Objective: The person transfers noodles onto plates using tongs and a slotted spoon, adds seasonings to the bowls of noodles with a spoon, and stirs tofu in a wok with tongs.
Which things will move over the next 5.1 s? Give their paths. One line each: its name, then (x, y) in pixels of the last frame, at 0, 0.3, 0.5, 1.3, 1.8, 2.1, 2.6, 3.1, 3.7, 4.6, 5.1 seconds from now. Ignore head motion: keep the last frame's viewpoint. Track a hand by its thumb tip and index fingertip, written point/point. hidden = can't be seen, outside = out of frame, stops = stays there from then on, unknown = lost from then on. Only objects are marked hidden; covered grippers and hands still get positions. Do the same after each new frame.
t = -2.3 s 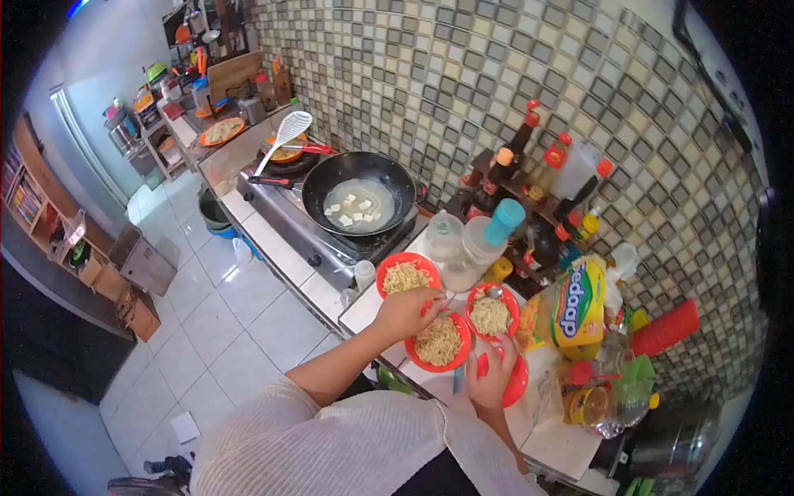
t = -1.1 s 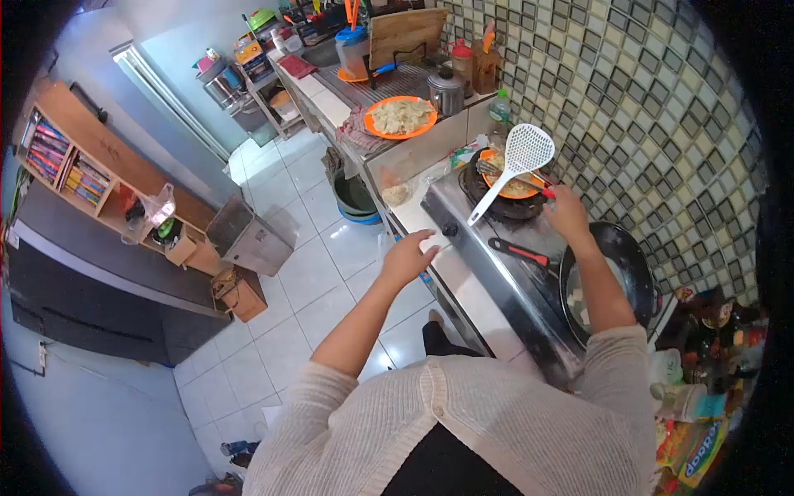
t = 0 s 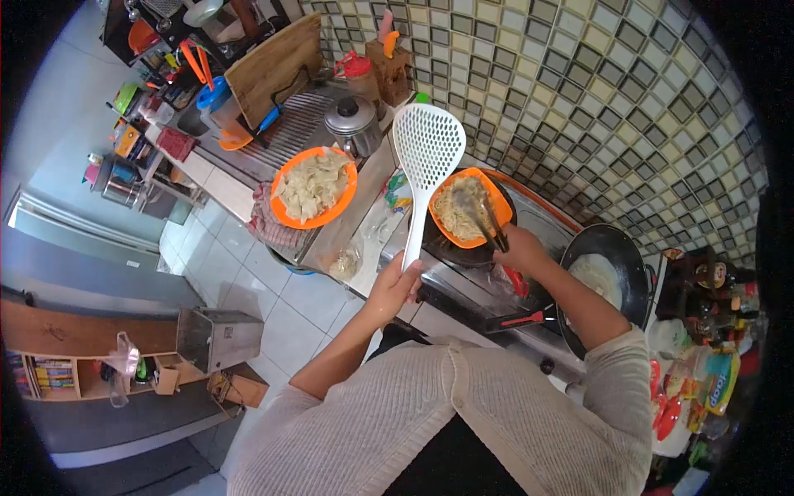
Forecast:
white slotted spoon: (422, 188) (389, 167) (385, 169) (405, 195) (407, 183) (406, 180) (404, 187) (412, 195) (416, 199) (422, 198) (405, 192)
metal tongs with red handles: (493, 232) (521, 229) (531, 235) (518, 249) (522, 256) (522, 251) (534, 247) (546, 213) (530, 214) (546, 205) (561, 239)
portion of cooked noodles: (462, 208) (462, 208) (462, 208) (462, 208) (462, 208) (462, 208) (467, 196) (467, 147) (457, 177) (463, 172) (448, 169)
left hand: (418, 262)/(420, 267) (379, 240)/(385, 248) (362, 236)/(371, 244) (366, 233)/(362, 241) (367, 225)/(369, 241) (369, 219)/(370, 235) (368, 223)/(368, 239) (375, 229)/(374, 244) (372, 236)/(372, 249) (381, 240)/(397, 242) (372, 230)/(381, 239)
right hand: (497, 257)/(506, 235) (517, 222)/(514, 228) (528, 228)/(523, 238) (499, 240)/(504, 246) (510, 246)/(506, 247) (513, 245)/(507, 244) (527, 241)/(518, 236) (535, 208)/(524, 202) (521, 225)/(529, 198) (536, 207)/(534, 183) (558, 222)/(545, 230)

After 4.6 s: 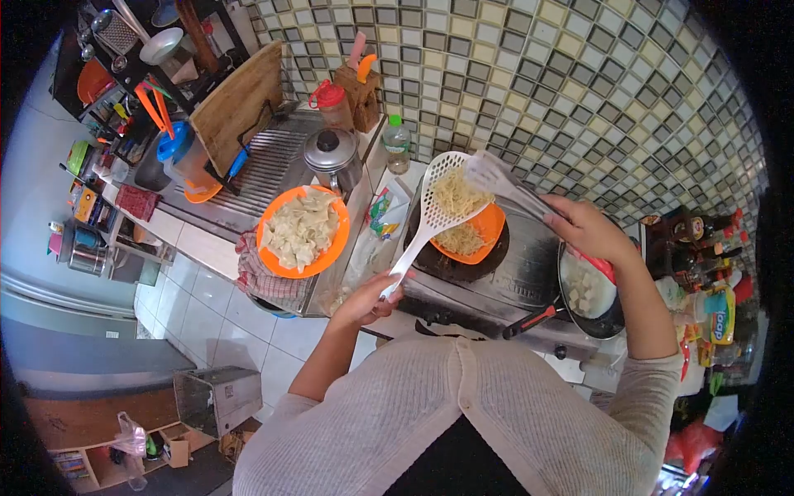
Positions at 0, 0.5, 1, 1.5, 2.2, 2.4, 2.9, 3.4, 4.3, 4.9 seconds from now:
white slotted spoon: (429, 226) (413, 223) (413, 217) (414, 224) (407, 227) (407, 229) (401, 233) (421, 234) (429, 243) (422, 233)
metal tongs with red handles: (540, 208) (554, 236) (508, 250) (501, 248) (520, 246) (516, 237) (503, 245) (506, 249) (508, 240) (511, 226)
portion of cooked noodles: (458, 191) (444, 191) (448, 183) (446, 190) (439, 191) (437, 193) (431, 197) (451, 199) (462, 211) (458, 197)
left hand: (396, 275)/(411, 274) (386, 267)/(395, 274) (381, 264)/(393, 271) (384, 270)/(394, 277) (377, 274)/(387, 282) (378, 276)/(388, 284) (373, 283)/(383, 290) (390, 283)/(400, 290) (394, 284)/(402, 292) (386, 280)/(396, 288)
right hand: (551, 219)/(542, 195) (565, 225)/(550, 234) (512, 270)/(522, 245) (507, 254)/(507, 249) (516, 250)/(521, 255) (520, 250)/(534, 237) (505, 256)/(508, 242) (498, 251)/(500, 254) (504, 259)/(511, 219) (521, 245)/(523, 202)

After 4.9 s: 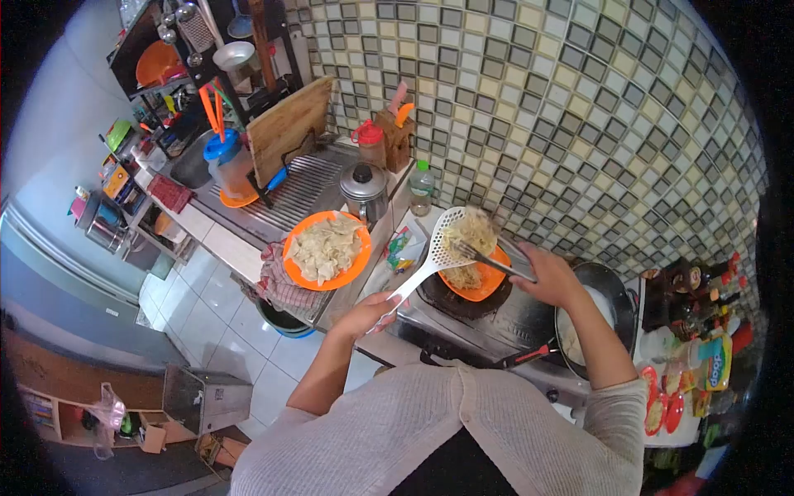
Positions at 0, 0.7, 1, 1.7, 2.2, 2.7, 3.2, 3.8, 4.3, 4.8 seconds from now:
white slotted spoon: (434, 262) (433, 265) (438, 266) (443, 274) (444, 277) (526, 292) (601, 320) (614, 341) (610, 339) (610, 335)
metal tongs with red handles: (511, 263) (514, 265) (521, 261) (521, 274) (529, 290) (604, 361) (649, 363) (635, 349) (629, 352) (625, 346)
portion of cooked noodles: (469, 236) (464, 242) (468, 242) (471, 253) (472, 254) (558, 277) (621, 308) (629, 330) (630, 325) (625, 323)
left hand: (398, 297)/(405, 307) (402, 300)/(408, 309) (401, 300)/(410, 311) (410, 309)/(416, 317) (410, 312)/(416, 317) (491, 316)/(486, 329) (579, 344)/(568, 354) (604, 365)/(598, 352) (595, 364)/(593, 350) (595, 358)/(595, 344)
right hand: (519, 279)/(524, 242) (513, 287)/(521, 248) (524, 284)/(528, 243) (522, 286)/(522, 268) (543, 280)/(522, 280) (619, 362)/(602, 350) (657, 366)/(646, 376) (635, 359)/(638, 353) (628, 358)/(632, 350) (623, 352)/(626, 347)

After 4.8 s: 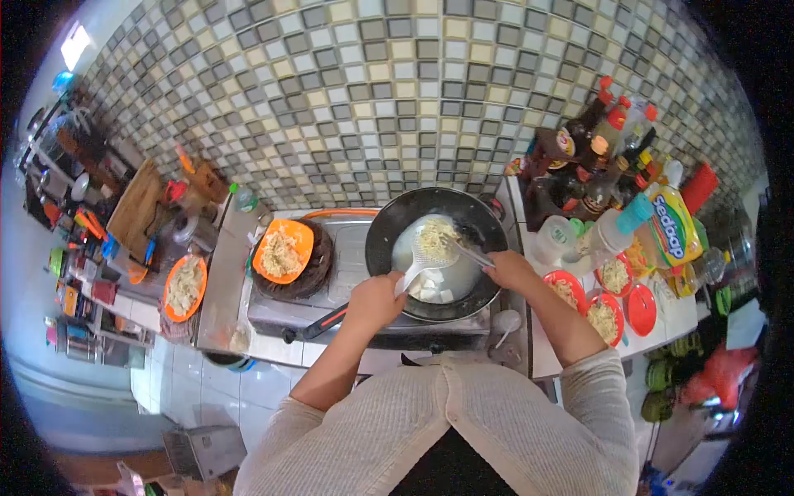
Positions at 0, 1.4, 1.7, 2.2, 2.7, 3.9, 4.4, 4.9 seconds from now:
white slotted spoon: (419, 263) (396, 252) (401, 249) (405, 255) (406, 260) (402, 258) stops
metal tongs with red handles: (489, 263) (469, 269) (495, 274) (484, 263) (482, 250) (482, 259) (476, 240) (472, 242)
portion of cooked noodles: (437, 241) (425, 247) (429, 244) (433, 243) (430, 241) (424, 243) stops
left hand: (406, 296)/(402, 279) (365, 271)/(365, 259) (374, 268)/(373, 257) (380, 275)/(373, 265) (383, 285)/(371, 275) (384, 280)/(371, 271) stops
right hand: (486, 271)/(494, 264) (467, 279)/(478, 272) (485, 277)/(503, 275) (483, 273)/(492, 264) (486, 261)/(491, 251) (483, 265)/(493, 260) (479, 248)/(489, 245) (474, 248)/(485, 251)

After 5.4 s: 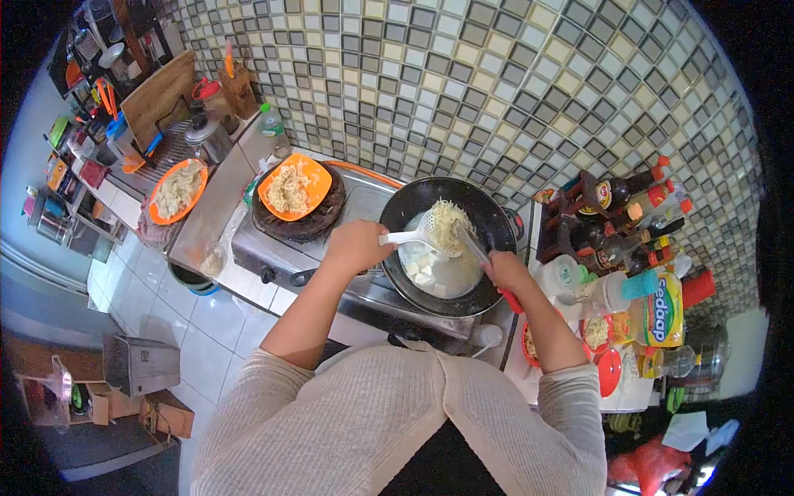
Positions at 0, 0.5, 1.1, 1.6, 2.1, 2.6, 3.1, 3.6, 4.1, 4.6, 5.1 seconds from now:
metal tongs with red handles: (488, 264) (500, 250) (492, 235) (530, 264) (506, 250) (495, 242) (511, 255) (491, 265) (485, 271) (488, 274) (477, 270)
portion of cooked noodles: (447, 226) (445, 230) (460, 243) (461, 242) (457, 242) (453, 239) (454, 237) (452, 234) (456, 232) stops
left hand: (394, 250)/(383, 237) (401, 248)/(386, 238) (400, 253)/(388, 242) (404, 240)/(392, 225) (402, 236)/(392, 220) (401, 241)/(389, 225) (396, 237)/(386, 223) (397, 244)/(386, 229) (391, 245)/(381, 232) stops
right hand: (481, 264)/(491, 266) (505, 251)/(512, 266) (495, 241)/(493, 239) (540, 274)/(542, 267) (508, 261)/(512, 255) (500, 249)/(508, 254) (508, 257)/(526, 269) (493, 273)/(491, 262) (489, 282)/(487, 277) (494, 288)/(493, 275) (485, 283)/(487, 277)

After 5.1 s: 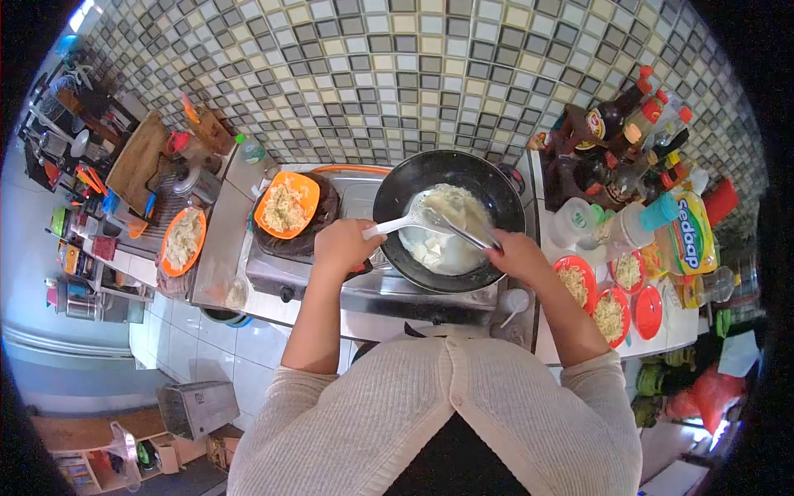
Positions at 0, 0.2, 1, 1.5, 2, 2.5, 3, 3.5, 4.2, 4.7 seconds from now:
white slotted spoon: (412, 219) (413, 218) (412, 210) (410, 215) (407, 215) (410, 225) (404, 229) (402, 216) (395, 195) (392, 193)
metal tongs with red handles: (481, 238) (481, 244) (538, 245) (481, 220) (502, 220) (499, 224) (474, 211) (509, 207) (501, 210) (468, 228)
portion of cooked noodles: (449, 210) (449, 208) (449, 205) (443, 209) (439, 206) (440, 210) (434, 214) (438, 191) (438, 163) (434, 158)
left hand: (382, 239)/(372, 229) (387, 239)/(373, 230) (381, 225)/(369, 216) (382, 230)/(369, 221) (377, 233)/(365, 226) (386, 248)/(370, 243) (379, 259)/(364, 258) (367, 259)/(361, 258) (355, 247)/(351, 247) (354, 243)/(350, 240)
right hand: (492, 250)/(494, 242) (485, 254)/(488, 246) (544, 246)/(554, 246) (487, 226)/(494, 230) (517, 228)/(524, 222) (507, 229)/(518, 242) (488, 217)/(495, 221) (534, 209)/(526, 220) (511, 220)/(520, 211) (479, 247)/(486, 232)

